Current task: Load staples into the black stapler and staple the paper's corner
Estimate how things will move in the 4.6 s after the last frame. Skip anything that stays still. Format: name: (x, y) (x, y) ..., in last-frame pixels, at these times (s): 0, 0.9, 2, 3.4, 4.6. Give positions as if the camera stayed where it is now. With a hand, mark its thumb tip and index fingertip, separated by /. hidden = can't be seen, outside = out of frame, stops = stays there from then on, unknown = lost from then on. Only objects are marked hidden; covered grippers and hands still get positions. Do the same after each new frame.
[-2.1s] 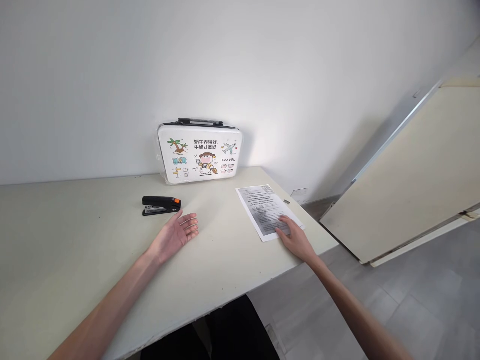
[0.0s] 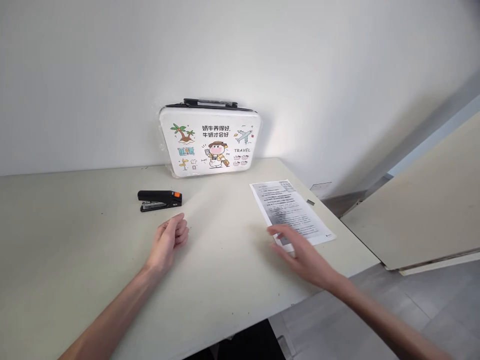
black stapler with orange button: (160, 200) (160, 200) (160, 200) (166, 197) (246, 228)
printed paper sheets: (289, 212) (286, 214) (196, 287) (147, 279) (147, 279)
left hand: (186, 214)/(169, 233) (194, 220)/(205, 227) (212, 243)/(217, 231) (166, 197)/(164, 188) (243, 236)/(240, 222)
right hand: (275, 246)/(268, 232) (308, 246)/(301, 226) (217, 347)/(205, 307) (242, 212)/(238, 217) (250, 206)/(247, 207)

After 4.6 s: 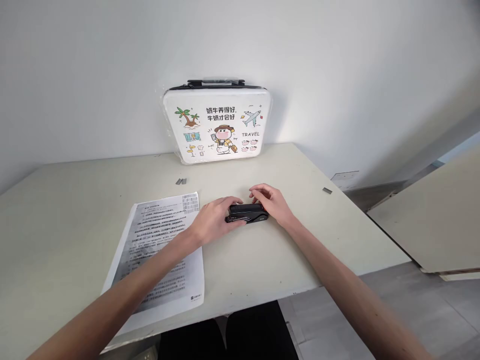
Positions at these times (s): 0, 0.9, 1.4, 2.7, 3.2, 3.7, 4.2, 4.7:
black stapler with orange button: (247, 213) (245, 216) (244, 215) (244, 215) (244, 214) (244, 215) (240, 216) (236, 223)
strip of silver staples: (179, 181) (179, 181) (175, 182) (205, 208) (217, 216) (218, 217) (220, 225) hidden
left hand: (243, 221)/(242, 207) (212, 231)/(211, 210) (183, 183)/(180, 179) (213, 212)/(216, 209) (224, 221)/(226, 218) (225, 224)/(227, 219) (220, 236)/(224, 231) (228, 233)/(225, 228)
right hand: (252, 191)/(250, 193) (249, 190)/(249, 198) (249, 188)/(249, 196) (247, 192)/(249, 198) (246, 191)/(248, 198) (246, 192)/(247, 198) (246, 191)/(245, 200) (239, 199)/(237, 208)

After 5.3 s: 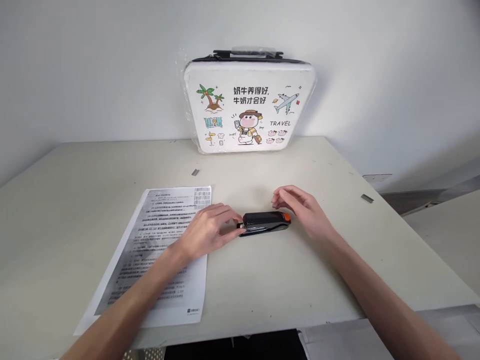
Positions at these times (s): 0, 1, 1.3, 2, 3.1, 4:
black stapler with orange button: (265, 222) (262, 225) (261, 226) (260, 228) (249, 231) (249, 233)
printed paper sheets: (156, 251) (178, 285) (184, 278) (200, 291) stops
left hand: (244, 230)/(241, 225) outside/(229, 330) (201, 349)/(233, 318) (229, 279)/(243, 247) (234, 286)/(247, 250) (235, 287)/(248, 250)
right hand: (281, 190)/(275, 199) (269, 205)/(266, 219) (269, 206)/(267, 220) (254, 196)/(250, 208) (233, 204)/(235, 217) (231, 207)/(233, 218)

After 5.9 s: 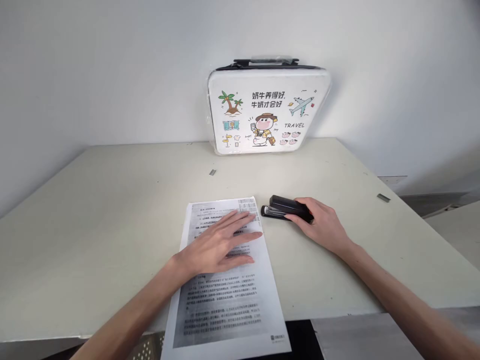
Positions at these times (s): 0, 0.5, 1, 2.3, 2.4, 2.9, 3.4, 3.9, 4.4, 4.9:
black stapler with orange button: (287, 209) (295, 205) (306, 195) (253, 194) (249, 196) (249, 196) (249, 196) (255, 194) (244, 200) (245, 199)
printed paper sheets: (225, 274) (241, 265) (327, 200) (341, 201) stops
left hand: (253, 262)/(263, 235) (214, 304)/(228, 257) (316, 223)/(319, 207) (221, 180)/(225, 184) (216, 180)/(221, 183) (211, 179)/(217, 181) (206, 178)/(215, 182) (205, 179)/(214, 183) (213, 186)/(228, 184) (218, 186)/(231, 185)
right hand: (289, 214)/(293, 205) (299, 211)/(300, 204) (311, 202)/(309, 193) (253, 197)/(256, 191) (249, 200)/(252, 193) (269, 186)/(262, 191) (268, 187)/(261, 193) (260, 201)/(261, 194) (263, 205)/(251, 210) (260, 205)/(250, 213)

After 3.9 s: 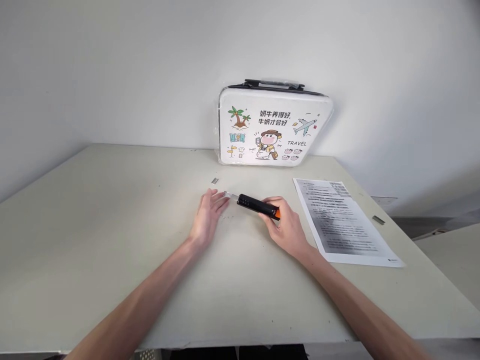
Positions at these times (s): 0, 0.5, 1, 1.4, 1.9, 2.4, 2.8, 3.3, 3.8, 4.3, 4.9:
black stapler with orange button: (259, 207) (248, 212) (248, 212) (251, 207) (256, 205) (259, 204) (259, 205) (259, 205) (259, 206) (261, 205) (226, 179)
left hand: (210, 189)/(218, 193) (217, 196)/(232, 195) (222, 196)/(235, 196) (234, 200)/(241, 198) (233, 200)/(235, 195) (226, 200)/(227, 192) (233, 204)/(230, 187) (239, 212)/(246, 197) (237, 209)/(243, 197) (230, 206)/(232, 204) (222, 203)/(224, 201)
right hand: (263, 214)/(264, 208) (267, 219)/(255, 224) (263, 220)/(254, 226) (269, 216)/(258, 222) (275, 213)/(263, 217) (278, 215)/(268, 212) (277, 216)/(268, 212) (276, 216)/(267, 211) (271, 213)/(269, 209) (261, 210)/(271, 207) (227, 184)/(236, 183)

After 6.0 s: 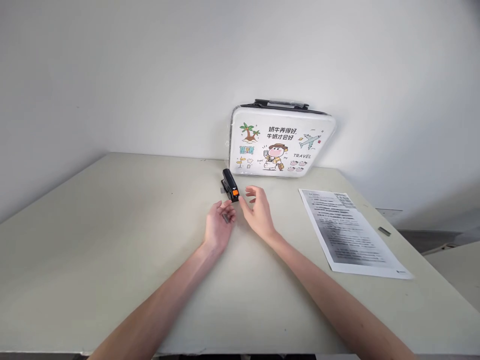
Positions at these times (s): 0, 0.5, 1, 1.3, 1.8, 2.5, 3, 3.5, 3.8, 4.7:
printed paper sheets: (347, 230) (347, 230) (347, 230) (347, 230) (347, 230) (347, 230) (345, 224) (296, 258) (248, 258) (210, 253)
strip of silver staples: (226, 217) (220, 217) (230, 214) (232, 213) (254, 205) (391, 232) (398, 237) stops
left hand: (222, 202)/(228, 202) (217, 201)/(222, 202) (222, 199)/(233, 199) (226, 196)/(238, 199) (230, 195)/(237, 196) (236, 196)/(236, 200) (238, 198)/(239, 201) (270, 240)/(270, 224) (237, 247)/(235, 222) (197, 205)/(193, 193)
right hand: (241, 198)/(246, 190) (245, 191)/(248, 186) (231, 222)/(234, 216) (234, 220)/(233, 217) (252, 208)/(250, 207) (395, 233)/(393, 234) (363, 243)/(349, 228) (312, 291)/(300, 264) (279, 291)/(265, 266) (276, 210)/(270, 204)

